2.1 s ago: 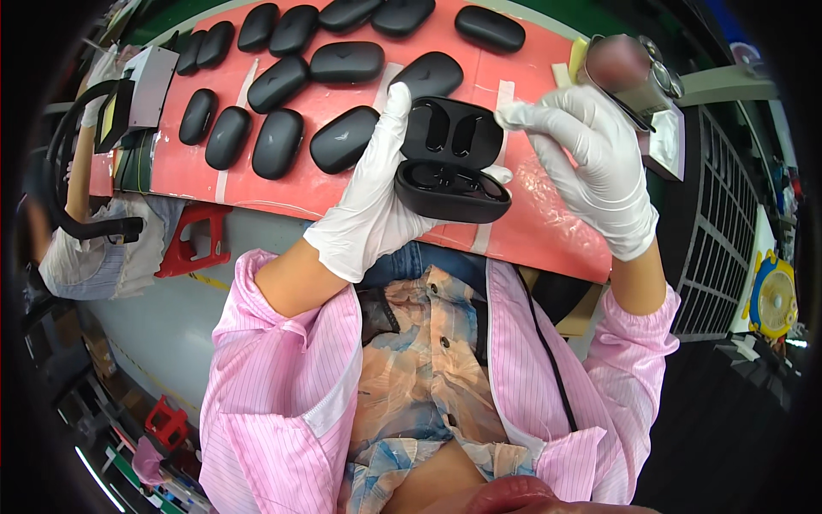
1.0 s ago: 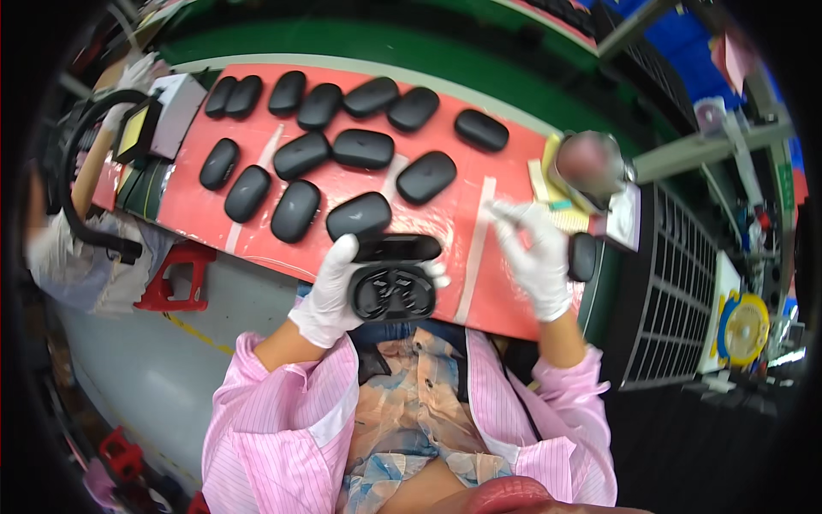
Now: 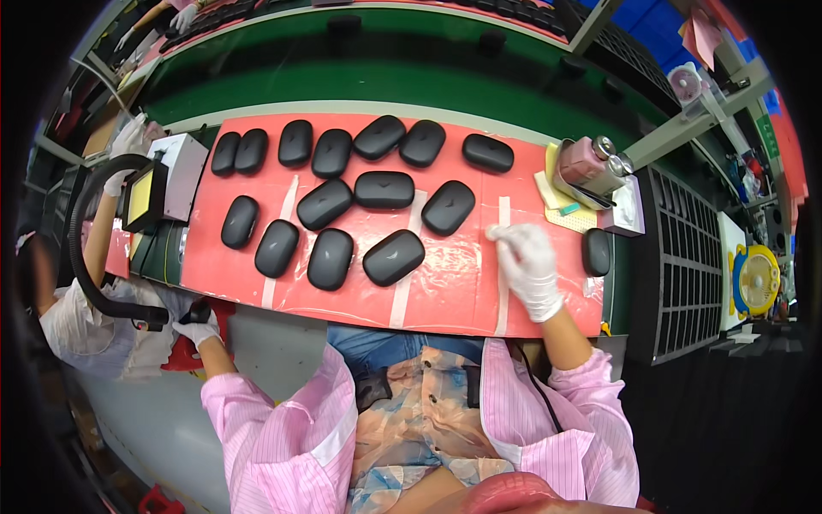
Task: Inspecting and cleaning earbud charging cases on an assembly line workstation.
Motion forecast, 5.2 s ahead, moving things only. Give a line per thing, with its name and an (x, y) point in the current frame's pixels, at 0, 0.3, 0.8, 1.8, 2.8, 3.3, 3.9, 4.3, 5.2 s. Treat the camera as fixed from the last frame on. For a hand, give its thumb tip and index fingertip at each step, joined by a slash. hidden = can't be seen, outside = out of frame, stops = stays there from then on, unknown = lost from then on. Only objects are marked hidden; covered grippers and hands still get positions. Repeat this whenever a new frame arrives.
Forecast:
black earbud charging case: (197, 312) (234, 351) (460, 282) (471, 294) (471, 295) (471, 306) (363, 350) (189, 311) (399, 315)
small white cleaning wipe: (493, 233) (614, 147) (553, 221) (498, 288) (526, 248) (465, 281) (522, 239) (536, 242) (414, 271)
left hand: (177, 310)/(192, 301) (195, 348)/(227, 321) (418, 218)/(474, 235) (436, 238)/(486, 257) (426, 240)/(485, 256) (443, 245)/(480, 255) (303, 306)/(391, 309) (172, 318)/(186, 300) (342, 266)/(406, 259)
right hand: (518, 238)/(512, 229) (622, 157)/(617, 146) (566, 230)/(558, 218) (519, 281)/(504, 276) (532, 256)/(525, 245) (486, 284)/(477, 281) (529, 251)/(534, 230) (543, 257)/(535, 241) (440, 273)/(416, 275)

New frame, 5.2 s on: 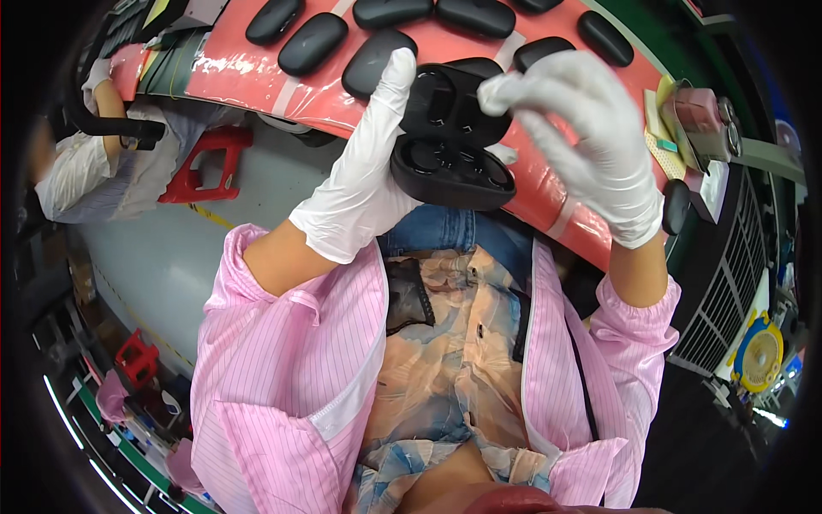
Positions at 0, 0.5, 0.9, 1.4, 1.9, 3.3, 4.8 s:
black earbud charging case: (452, 146) (483, 147) (506, 147) (541, 159) (572, 171) (543, 141) (575, 129)
small white cleaning wipe: (493, 95) (587, 111) (600, 137) (596, 179) (591, 165) (643, 157) (621, 113)
left hand: (395, 49)/(483, 82) (433, 52)/(514, 92) (463, 51)/(541, 92) unknown
right hand: (525, 113)/(498, 98) (596, 132)/(588, 112) (597, 161)/(599, 138) (602, 204)/(601, 187) (605, 190)/(605, 173) (633, 173)/(640, 152) (628, 144)/(628, 105)

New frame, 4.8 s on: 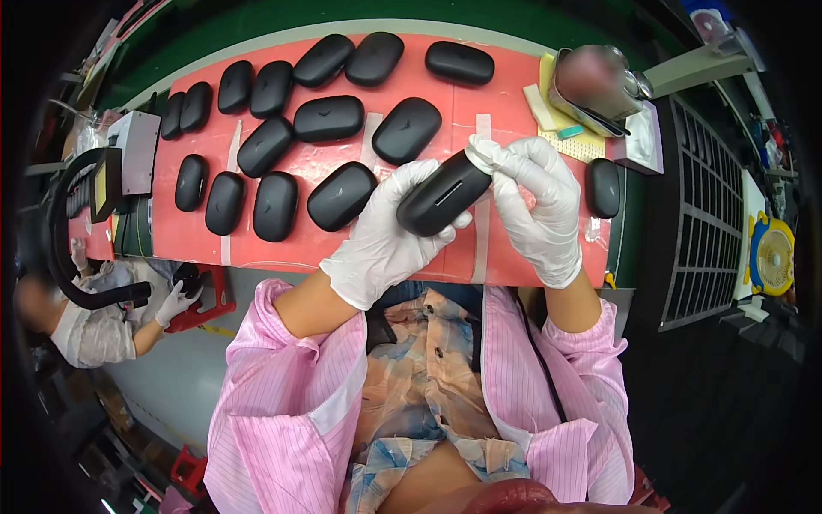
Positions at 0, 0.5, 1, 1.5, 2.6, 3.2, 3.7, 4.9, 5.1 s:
black earbud charging case: (443, 194) (434, 197) (435, 195) (445, 188) (449, 206) (410, 245) (415, 218) (440, 208) (421, 205)
small white cleaning wipe: (480, 154) (498, 153) (498, 153) (501, 182) (486, 170) (504, 189) (461, 242) (450, 185) (446, 262)
left hand: (427, 159)/(455, 170) (416, 163)/(458, 175) (427, 171)/(467, 178) (455, 217)/(438, 136) (456, 219)/(431, 149) (440, 268)/(418, 193) (358, 168)/(425, 168) (412, 143)/(460, 163) (379, 133)/(475, 159)
right hand: (504, 178)/(479, 146) (509, 178)/(491, 150) (500, 189)/(476, 156) (504, 180)/(496, 148) (480, 207)/(472, 184) (499, 221)/(497, 189) (482, 248)/(460, 235) (483, 217)/(451, 197) (474, 262)/(446, 256)

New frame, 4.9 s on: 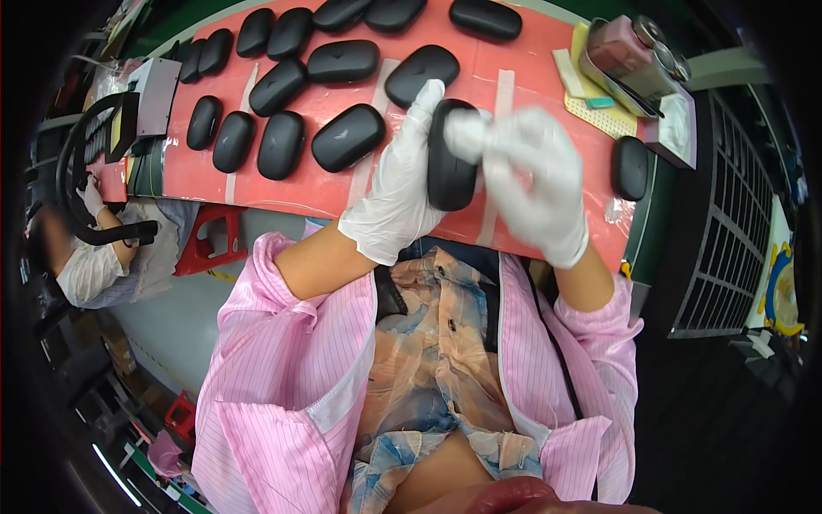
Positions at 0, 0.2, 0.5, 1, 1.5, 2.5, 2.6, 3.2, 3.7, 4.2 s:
black earbud charging case: (452, 157) (430, 148) (428, 156) (440, 144) (475, 153) (479, 154) (515, 158) (599, 187) (768, 179) hidden
black earbud charging case: (629, 168) (629, 168) (629, 168) (629, 168) (629, 168) (629, 168) (629, 168) (622, 162) (781, 190) hidden
small white cleaning wipe: (465, 134) (452, 216) (458, 118) (446, 219) (555, 134) stops
left hand: (427, 84)/(479, 113) (393, 71)/(494, 107) (404, 73)/(518, 98) (429, 72)/(526, 88) (419, 79)/(505, 112) (471, 122)/(490, 124) (497, 140)/(504, 117) (490, 160)/(512, 146) (483, 150)/(501, 142) (488, 158)/(510, 145)
right hand: (497, 170)/(462, 141) (483, 220)/(450, 206) (492, 148)/(465, 115) (486, 227)/(453, 206) (498, 216)/(546, 152) (489, 194)/(523, 129) (502, 194)/(539, 141) (604, 199)/(618, 180) (764, 180)/(775, 190) (745, 175)/(752, 169)

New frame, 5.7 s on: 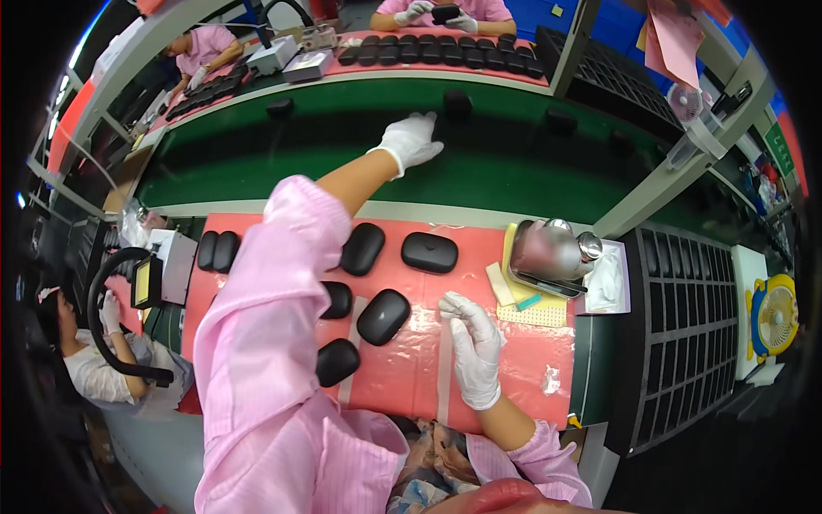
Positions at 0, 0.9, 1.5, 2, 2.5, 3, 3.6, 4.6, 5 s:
black earbud charging case: (457, 104) (431, 321) (396, 421) (407, 416) (444, 428) (413, 444) (404, 429) (266, 469) (197, 382)
left hand: (443, 147)/(434, 117) (407, 302)/(430, 247) (404, 398)/(403, 347) (415, 400)/(416, 365) (437, 418)/(435, 370) (400, 397)/(459, 381) (372, 373)/(455, 369) (259, 421)/(359, 399) (181, 384)/(195, 371)
right hand: (452, 323)/(448, 297) (424, 337)/(450, 279) (421, 400)/(427, 352) (466, 397)/(485, 358) (493, 396)/(496, 394) (545, 389)/(545, 374) (504, 353)/(498, 341) (514, 354)/(507, 344) (512, 354)/(504, 344)

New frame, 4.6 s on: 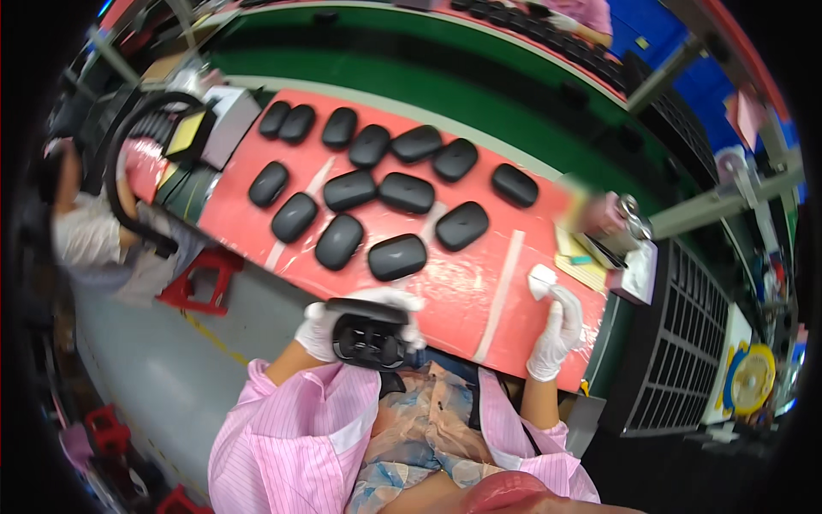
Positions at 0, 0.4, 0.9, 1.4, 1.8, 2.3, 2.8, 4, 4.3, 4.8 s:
black earbud charging case: (369, 335) (202, 269) (219, 278) (340, 286) (458, 277) (470, 253) (453, 275) (457, 287) stops
small white cleaning wipe: (542, 281) (542, 281) (542, 281) (556, 286) (627, 212) (532, 238) (487, 287) (489, 289) (476, 297) (467, 287)
left hand: (304, 302)/(415, 304) (176, 270)/(196, 260) (195, 266)/(219, 264) (259, 269)/(359, 235) (422, 243)/(475, 235) (436, 201)/(495, 206) (431, 250)/(485, 225) (433, 249)/(487, 243) (438, 242)/(492, 247) (454, 246)/(492, 258)
right hand: (555, 305)/(551, 293) (553, 304)/(548, 293) (559, 287)/(566, 269) (566, 287)/(564, 276) (629, 211)/(628, 200) (538, 260)/(532, 238) (504, 295)/(489, 282) (511, 300)/(493, 290) (499, 307)/(477, 296) (493, 305)/(470, 290)

